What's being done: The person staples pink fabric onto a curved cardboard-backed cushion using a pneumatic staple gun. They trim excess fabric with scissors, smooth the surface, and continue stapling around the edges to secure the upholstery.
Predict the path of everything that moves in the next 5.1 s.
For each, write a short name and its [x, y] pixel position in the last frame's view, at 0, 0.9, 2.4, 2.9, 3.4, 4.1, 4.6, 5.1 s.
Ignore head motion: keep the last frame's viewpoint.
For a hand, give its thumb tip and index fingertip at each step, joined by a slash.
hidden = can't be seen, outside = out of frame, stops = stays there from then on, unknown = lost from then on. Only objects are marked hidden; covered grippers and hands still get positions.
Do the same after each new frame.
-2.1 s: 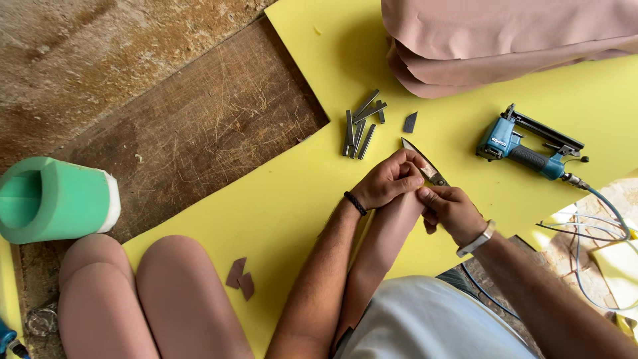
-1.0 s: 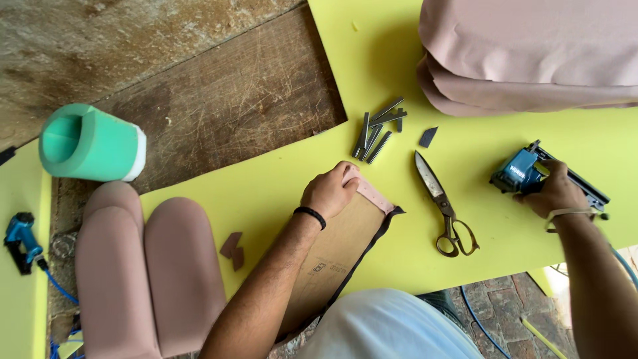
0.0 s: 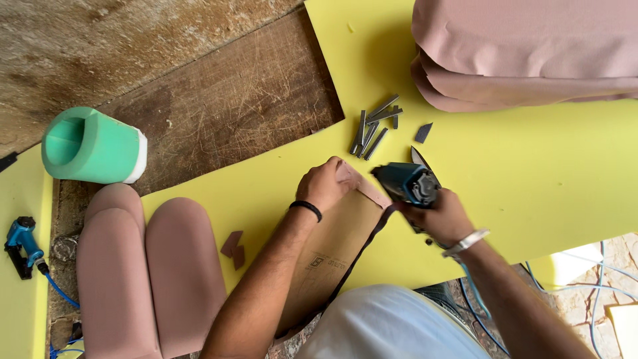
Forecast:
pink upholstered arch-shaped panel: [329, 249] [376, 215] [359, 231] [359, 227] [364, 220] [341, 198] stops
blue pneumatic staple gun: [411, 189] [507, 210] [507, 210] [507, 210] [507, 210] [529, 194] [526, 197] [316, 289]
left hand: [356, 183]/[343, 163] [307, 244]/[321, 243] [289, 250]/[290, 239] [288, 249]/[284, 239] [288, 243]/[306, 235] [292, 240]/[290, 218] [297, 250]/[288, 221] [304, 256]/[292, 221]
right hand: [401, 208]/[410, 208] [399, 224]/[401, 200] [291, 225]/[297, 251] [310, 234]/[304, 267] [291, 252]/[306, 269] [509, 215]/[554, 195] [498, 204]/[512, 207] [330, 307]/[333, 295]

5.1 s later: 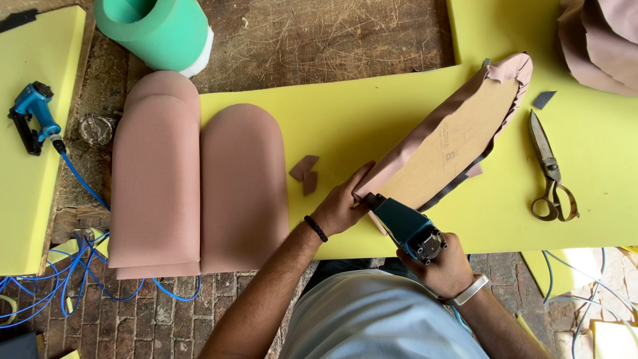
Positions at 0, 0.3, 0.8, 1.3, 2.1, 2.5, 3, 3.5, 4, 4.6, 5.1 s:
pink upholstered arch-shaped panel: [444, 148] [443, 149] [436, 171] [416, 172] [416, 172] [410, 172] [414, 169] [420, 166] [423, 161] [424, 163] [434, 149]
blue pneumatic staple gun: [409, 229] [407, 226] [567, 166] [540, 155] [575, 125] [562, 128] [505, 161] [539, 139] [486, 185] [504, 159] [483, 176]
left hand: [373, 202]/[371, 161] [372, 205]/[368, 164] [457, 109]/[477, 109] [477, 116]/[490, 91] [477, 126]/[499, 86] [455, 152]/[464, 92] [439, 136]/[451, 99] [444, 139]/[462, 93] [417, 124]/[433, 116] [427, 155]/[445, 108] [414, 187]/[429, 108]
right hand: [400, 256]/[403, 246] [403, 255]/[409, 249] [512, 207]/[518, 196] [476, 204]/[483, 202] [506, 168]/[513, 153] [502, 171]/[505, 159] [472, 196]/[476, 201] [493, 175]/[499, 161] [459, 215]/[467, 213] [476, 186]/[487, 171] [456, 198]/[465, 185]

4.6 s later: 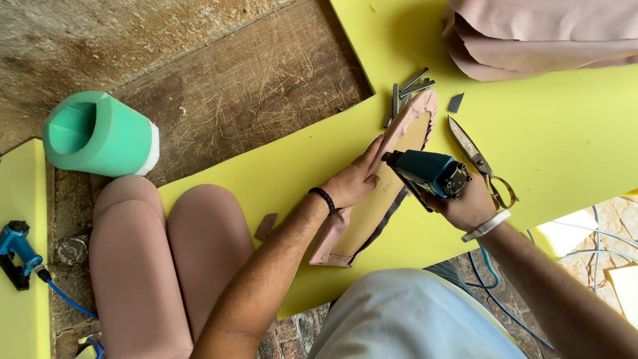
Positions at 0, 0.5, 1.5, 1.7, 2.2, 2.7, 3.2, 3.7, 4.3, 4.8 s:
pink upholstered arch-shaped panel: [375, 187] [379, 173] [380, 172] [380, 174] [378, 176] [383, 174] [382, 180] [418, 180] [410, 187] [342, 129]
blue pneumatic staple gun: [429, 176] [411, 199] [399, 204] [398, 208] [383, 228] [374, 258] [430, 230] [436, 223] [453, 224] [453, 224]
left hand: [375, 180]/[376, 134] [374, 212]/[363, 139] [349, 209]/[348, 165] [347, 212]/[347, 164] [347, 224]/[343, 171] [332, 192]/[347, 173] [359, 227]/[350, 186] [417, 238]/[385, 187] [397, 241]/[371, 208] [322, 236]/[281, 238]
right hand: [424, 198]/[430, 180] [405, 217]/[411, 202] [395, 225]/[403, 214] [392, 230]/[401, 223] [383, 250]/[390, 239] [381, 280]/[381, 264] [431, 257]/[433, 218] [436, 233]/[428, 215] [430, 179]/[405, 165] [385, 160]/[380, 155]

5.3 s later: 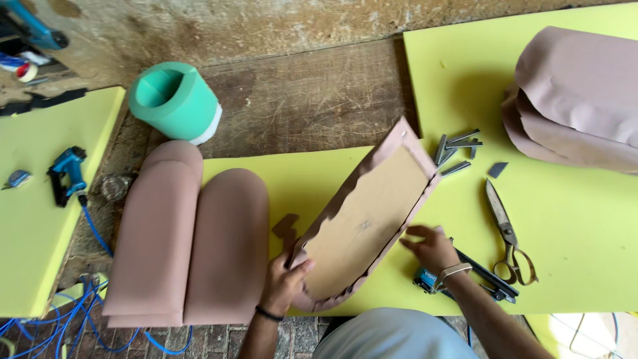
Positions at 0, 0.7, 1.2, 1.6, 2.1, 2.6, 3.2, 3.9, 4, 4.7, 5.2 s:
pink upholstered arch-shaped panel: [361, 217] [378, 244] [367, 249] [369, 247] [365, 245] [362, 244] [363, 239] [365, 236] [364, 239] [373, 235] [372, 234]
blue pneumatic staple gun: [461, 277] [461, 277] [461, 277] [467, 279] [462, 246] [452, 194] [436, 228] [450, 267] [450, 267] [449, 257] [424, 219]
left hand: [312, 261]/[309, 260] [352, 219]/[371, 206] [397, 197]/[395, 169] [396, 206]/[394, 165] [389, 202]/[388, 162] [388, 203]/[391, 158] [382, 222]/[371, 175] [345, 210]/[360, 196] [357, 219]/[359, 193] [371, 221]/[370, 181] [370, 223]/[369, 183]
right hand: [402, 240]/[408, 230] [414, 191]/[401, 199] [410, 205]/[400, 210] [407, 269]/[424, 257] [445, 264]/[460, 245] [433, 210]/[434, 196] [422, 246]/[428, 234] [365, 220]/[357, 235] [369, 223]/[358, 228] [417, 279]/[449, 234] [421, 236]/[425, 219]

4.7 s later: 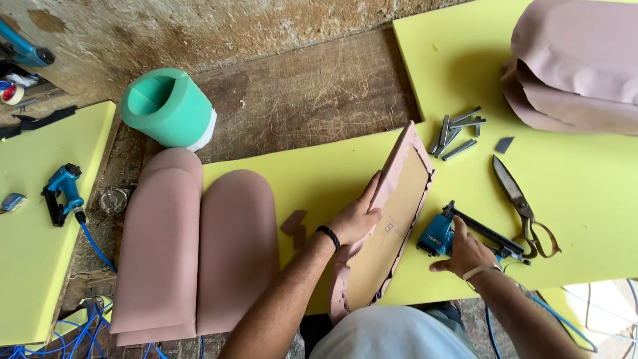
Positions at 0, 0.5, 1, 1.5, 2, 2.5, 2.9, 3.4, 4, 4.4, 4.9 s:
pink upholstered arch-shaped panel: [384, 224] [383, 224] [383, 220] [385, 216] [385, 209] [384, 210] [388, 184] [389, 177] stops
blue pneumatic staple gun: [464, 239] [437, 199] [419, 219] [401, 264] [404, 232] [430, 232] [465, 245] [465, 245] [465, 245] [468, 241] [366, 254]
left hand: [380, 210]/[375, 170] [380, 212]/[374, 172] [372, 227]/[368, 172] [360, 237]/[357, 199] [362, 240]/[356, 196] [362, 240]/[358, 193] [342, 239]/[335, 199] [340, 228]/[339, 201] [346, 221]/[345, 196] [344, 225]/[340, 195] [339, 228]/[337, 196]
right hand: [432, 267]/[459, 218] [434, 219]/[436, 202] [415, 237]/[419, 218] [406, 277]/[412, 269] [400, 250]/[412, 246] [421, 246]/[429, 235] [403, 244]/[403, 232] [347, 217]/[347, 221] [350, 235]/[354, 236] [456, 264]/[482, 229] [385, 278]/[379, 259]

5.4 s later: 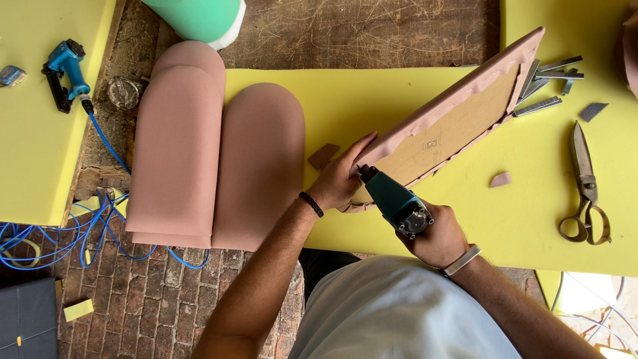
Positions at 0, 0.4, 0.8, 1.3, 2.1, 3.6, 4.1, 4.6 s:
pink upholstered arch-shaped panel: [444, 123] [441, 123] [443, 129] [441, 130] [438, 128] [436, 134] [370, 178] [336, 153]
blue pneumatic staple gun: [397, 202] [396, 202] [414, 200] [439, 188] [403, 198] [511, 207] [521, 212] [521, 212]
left hand: [362, 174]/[374, 135] [359, 180]/[370, 134] [385, 148]/[393, 123] [388, 161]/[398, 120] [369, 141]/[388, 125] [333, 155]/[346, 130] [358, 220]/[336, 210] [301, 183]/[292, 164]
right hand: [400, 227]/[403, 214] [400, 225]/[404, 214] [411, 223]/[415, 211] [425, 213]/[436, 210] [409, 220]/[409, 205] [492, 218]/[512, 193] [442, 188]/[453, 176] [388, 190]/[394, 190]

